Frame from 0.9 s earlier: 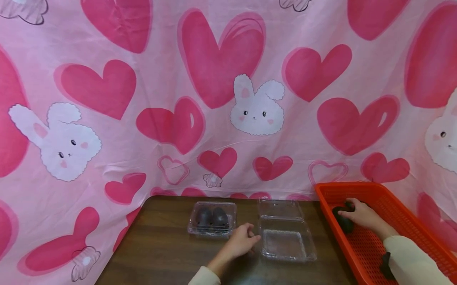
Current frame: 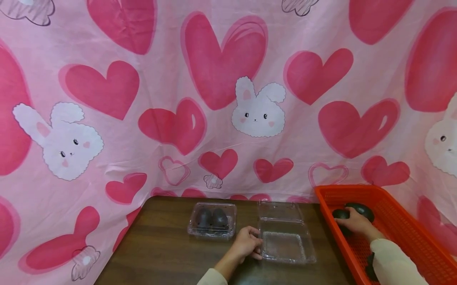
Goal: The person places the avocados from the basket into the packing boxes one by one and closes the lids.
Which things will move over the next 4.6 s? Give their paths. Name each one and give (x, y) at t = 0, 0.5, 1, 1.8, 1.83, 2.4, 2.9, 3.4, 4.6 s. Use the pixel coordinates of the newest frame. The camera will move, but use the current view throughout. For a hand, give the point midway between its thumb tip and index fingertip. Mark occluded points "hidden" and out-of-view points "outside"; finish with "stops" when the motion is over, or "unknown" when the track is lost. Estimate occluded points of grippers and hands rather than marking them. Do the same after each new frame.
dark green avocado: (343, 219) (342, 218) (341, 217) (344, 207) (344, 206) (336, 203) (318, 205) (300, 217) (275, 239)

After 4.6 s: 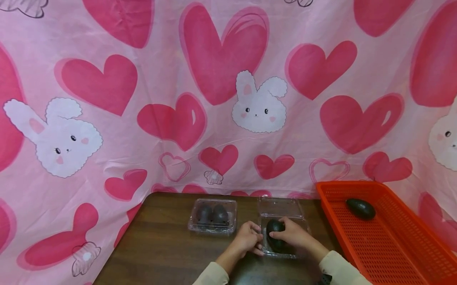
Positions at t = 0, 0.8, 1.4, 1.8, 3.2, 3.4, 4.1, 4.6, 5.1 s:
right hand: (275, 232) (274, 233) (283, 224) (298, 211) (361, 196) (363, 200) (362, 208) (363, 212) unknown

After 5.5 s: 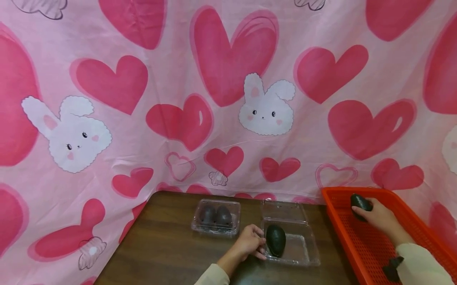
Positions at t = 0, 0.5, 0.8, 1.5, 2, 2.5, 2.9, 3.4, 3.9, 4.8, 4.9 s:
dark green avocado: (361, 207) (359, 203) (351, 204) (331, 212) (315, 219) (303, 230) (297, 235) (292, 239) stops
right hand: (364, 205) (362, 201) (354, 202) (331, 210) (314, 220) (303, 230) (297, 236) (294, 238) (295, 233) (301, 208) (301, 208)

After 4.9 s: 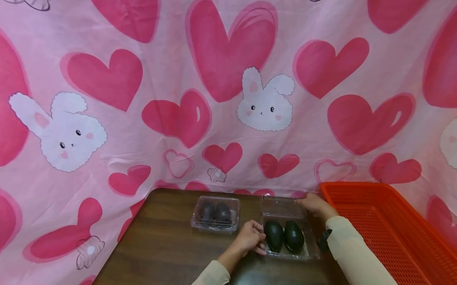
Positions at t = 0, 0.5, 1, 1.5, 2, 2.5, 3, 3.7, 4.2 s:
right hand: (300, 204) (301, 207) (304, 200) (312, 192) (316, 220) (321, 238) (318, 247) (317, 248) (313, 243)

